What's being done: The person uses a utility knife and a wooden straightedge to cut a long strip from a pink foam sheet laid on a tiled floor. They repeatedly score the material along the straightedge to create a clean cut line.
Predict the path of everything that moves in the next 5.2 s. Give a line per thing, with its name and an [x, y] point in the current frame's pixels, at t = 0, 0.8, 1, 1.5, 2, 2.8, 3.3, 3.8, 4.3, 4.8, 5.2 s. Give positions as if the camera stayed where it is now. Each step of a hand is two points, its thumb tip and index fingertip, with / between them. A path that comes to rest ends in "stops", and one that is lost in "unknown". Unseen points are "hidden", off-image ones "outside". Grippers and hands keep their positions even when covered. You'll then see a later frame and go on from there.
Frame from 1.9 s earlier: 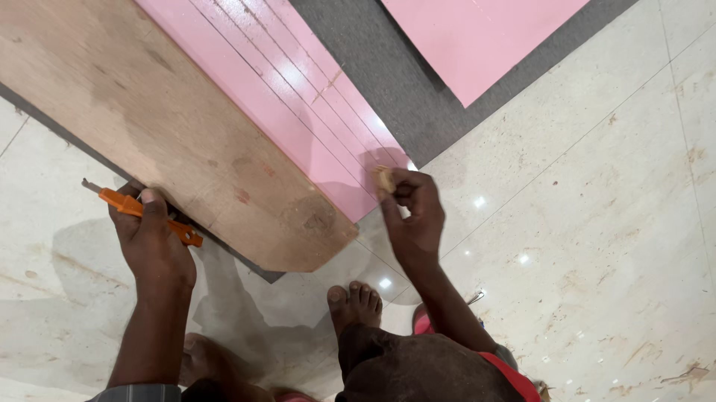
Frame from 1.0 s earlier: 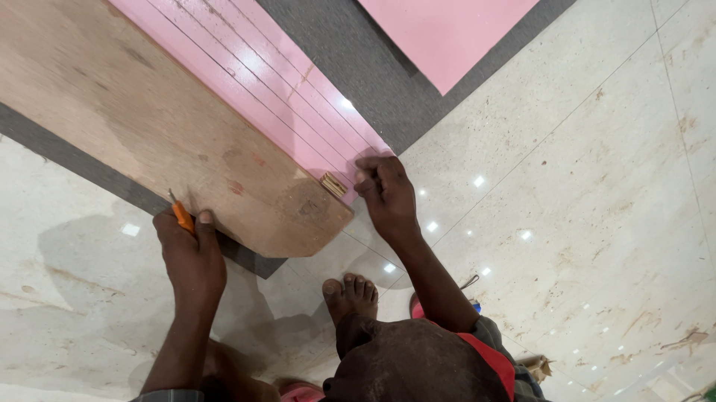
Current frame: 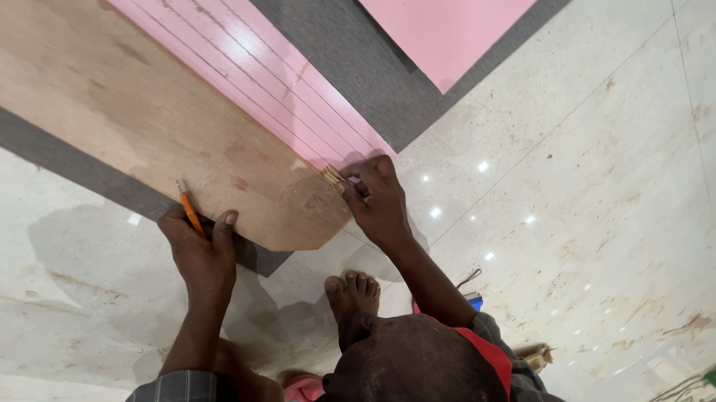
orange utility knife: [192, 216] [191, 213] [191, 211] [188, 208] [187, 209] [231, 182] stops
long wooden straightedge plank: [162, 121] [169, 118] [173, 119] [165, 116] [164, 115] [135, 87] stops
left hand: [232, 213]/[192, 210] [232, 213]/[188, 211] [231, 210]/[184, 206] [230, 213]/[184, 207] [229, 214]/[183, 208] [234, 211]/[204, 128] [206, 198]/[193, 120] [207, 195]/[193, 119] [216, 201]/[193, 121] [227, 207]/[193, 123] [225, 207]/[191, 125]
right hand: [339, 184]/[344, 173] [341, 190]/[350, 165] [342, 197]/[355, 163] [340, 190]/[348, 174] [339, 190]/[348, 178] [344, 194]/[362, 157] [352, 190]/[349, 178] [354, 183]/[352, 175] [347, 176]/[344, 174] [355, 160]/[350, 153] [354, 154]/[351, 148]

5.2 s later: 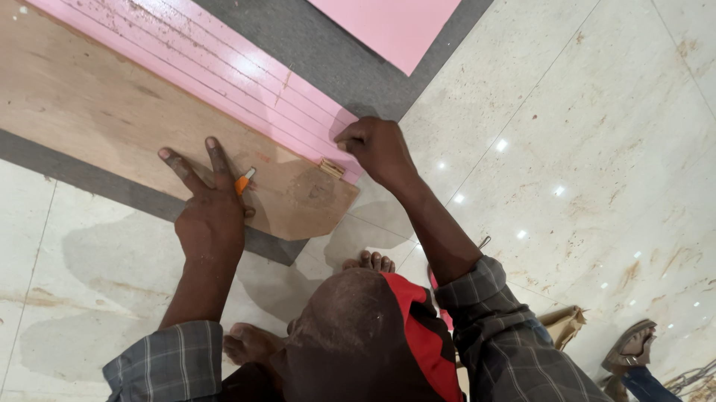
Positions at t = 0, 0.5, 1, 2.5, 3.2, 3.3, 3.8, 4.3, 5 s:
orange utility knife: [243, 184] [245, 183] [244, 182] [181, 176] hidden hidden hidden outside outside
small wooden spacer block: [332, 169] [332, 169] [332, 169] [331, 161] outside outside outside outside outside
left hand: [242, 208]/[204, 143] [245, 206]/[205, 138] [247, 206]/[198, 139] [170, 197]/[145, 149] [183, 193]/[160, 143] [187, 191]/[165, 147] [139, 167]/[127, 148] outside outside
right hand: [343, 146]/[340, 141] [346, 154]/[344, 149] [470, 239]/[473, 222] [338, 167]/[335, 153] outside outside outside outside outside

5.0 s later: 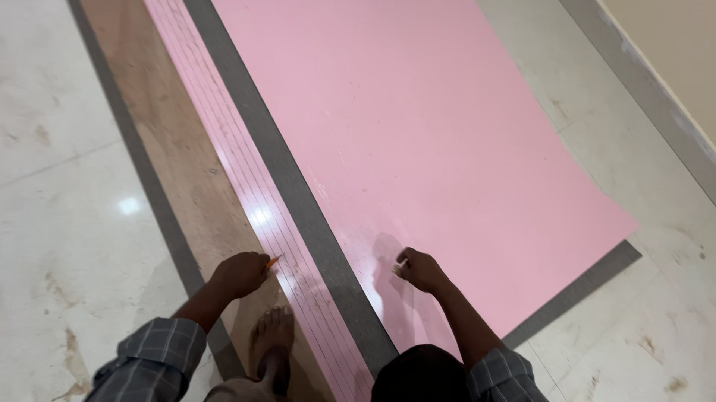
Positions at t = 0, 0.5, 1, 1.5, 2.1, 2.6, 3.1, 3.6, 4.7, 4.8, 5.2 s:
orange utility knife: [270, 265] [290, 267] [293, 276] [292, 266] [327, 247] [299, 261] [284, 240] [206, 143] [183, 118] [184, 118] [168, 72]
small wooden spacer block: [399, 268] [354, 225] [354, 225] [354, 225] [354, 225] [354, 225] [354, 225] [354, 225] [354, 225] [354, 225] hidden
left hand: [270, 272]/[264, 268] [292, 262]/[296, 265] [291, 265]/[294, 271] [299, 268]/[307, 274] [221, 382]/[237, 346] [232, 324]/[223, 293] [232, 226]/[209, 203] [181, 150]/[157, 132] [171, 123]/[155, 109] [173, 126]/[157, 112] [176, 127]/[156, 109]
right hand: [396, 270]/[403, 263] [389, 244]/[397, 230] [326, 244]/[341, 214] [306, 278]/[304, 276] [335, 261]/[331, 259] [300, 276]/[300, 273] [279, 251]/[285, 250] [210, 156]/[211, 136] [178, 131]/[180, 118] [179, 132]/[180, 118] [167, 84]/[165, 70]

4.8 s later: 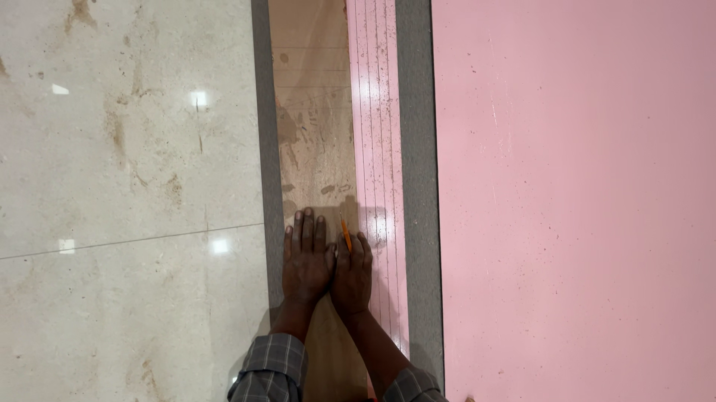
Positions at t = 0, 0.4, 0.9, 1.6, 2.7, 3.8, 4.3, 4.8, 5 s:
orange utility knife: [347, 237] [353, 169] [317, 40] [332, 37] [328, 62] outside outside outside outside
left hand: [331, 244]/[319, 216] [334, 244]/[319, 214] [333, 243]/[319, 215] outside outside outside outside outside outside
right hand: [334, 254]/[343, 237] [346, 186]/[351, 166] [312, 66]/[319, 38] [314, 62]/[329, 35] [315, 76]/[325, 62] outside outside outside outside

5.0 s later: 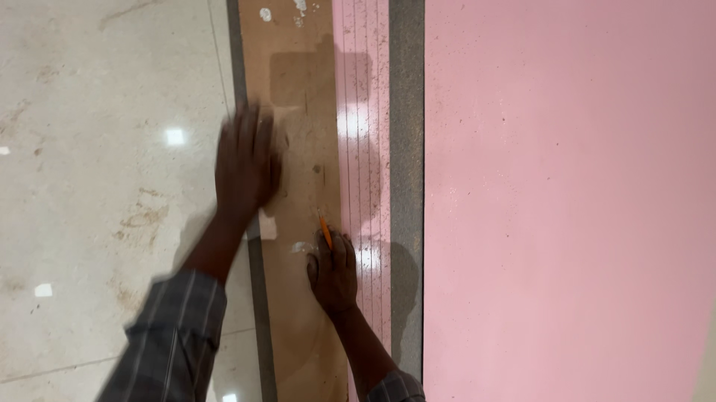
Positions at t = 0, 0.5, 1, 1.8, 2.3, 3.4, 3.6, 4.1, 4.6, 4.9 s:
orange utility knife: [327, 233] [325, 234] [326, 239] [335, 6] outside outside outside outside outside outside
left hand: [273, 154]/[264, 118] [313, 64]/[303, 18] [315, 56]/[303, 6] [307, 46]/[301, 7] [306, 47]/[301, 10] outside outside outside outside outside
right hand: [312, 255]/[322, 234] [314, 254]/[324, 233] [314, 253]/[322, 232] [312, 42]/[323, 1] [312, 34]/[318, 6] [314, 34]/[317, 6] [315, 35]/[318, 5] [316, 34]/[318, 7] [344, 10]/outside outside

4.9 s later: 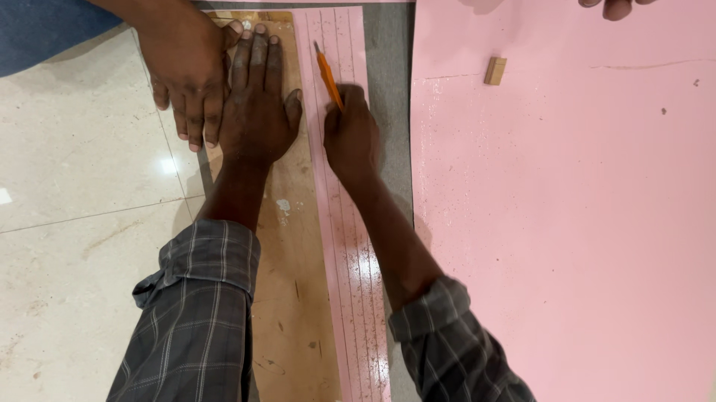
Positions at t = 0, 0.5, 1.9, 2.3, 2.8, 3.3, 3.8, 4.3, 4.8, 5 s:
orange utility knife: [329, 80] [308, 51] [304, 37] [303, 35] [304, 33] [302, 30] [304, 32] [304, 34] [312, 83] [317, 135]
left hand: [299, 93]/[271, 39] [297, 91]/[270, 40] [291, 87]/[272, 39] [292, 89]/[272, 39] [291, 88]/[271, 36] [294, 82]/[272, 35] [294, 85]/[271, 36] [287, 85]/[271, 38] [292, 86]/[271, 46] [293, 89]/[276, 53]
right hand: [334, 106]/[341, 93] [311, 73]/[321, 66] [306, 61]/[313, 64] [307, 70]/[317, 64] [310, 62]/[318, 59] [306, 61]/[314, 63] [307, 68]/[317, 62] [304, 62]/[313, 62] [314, 105]/[323, 109] [320, 158]/[329, 161]

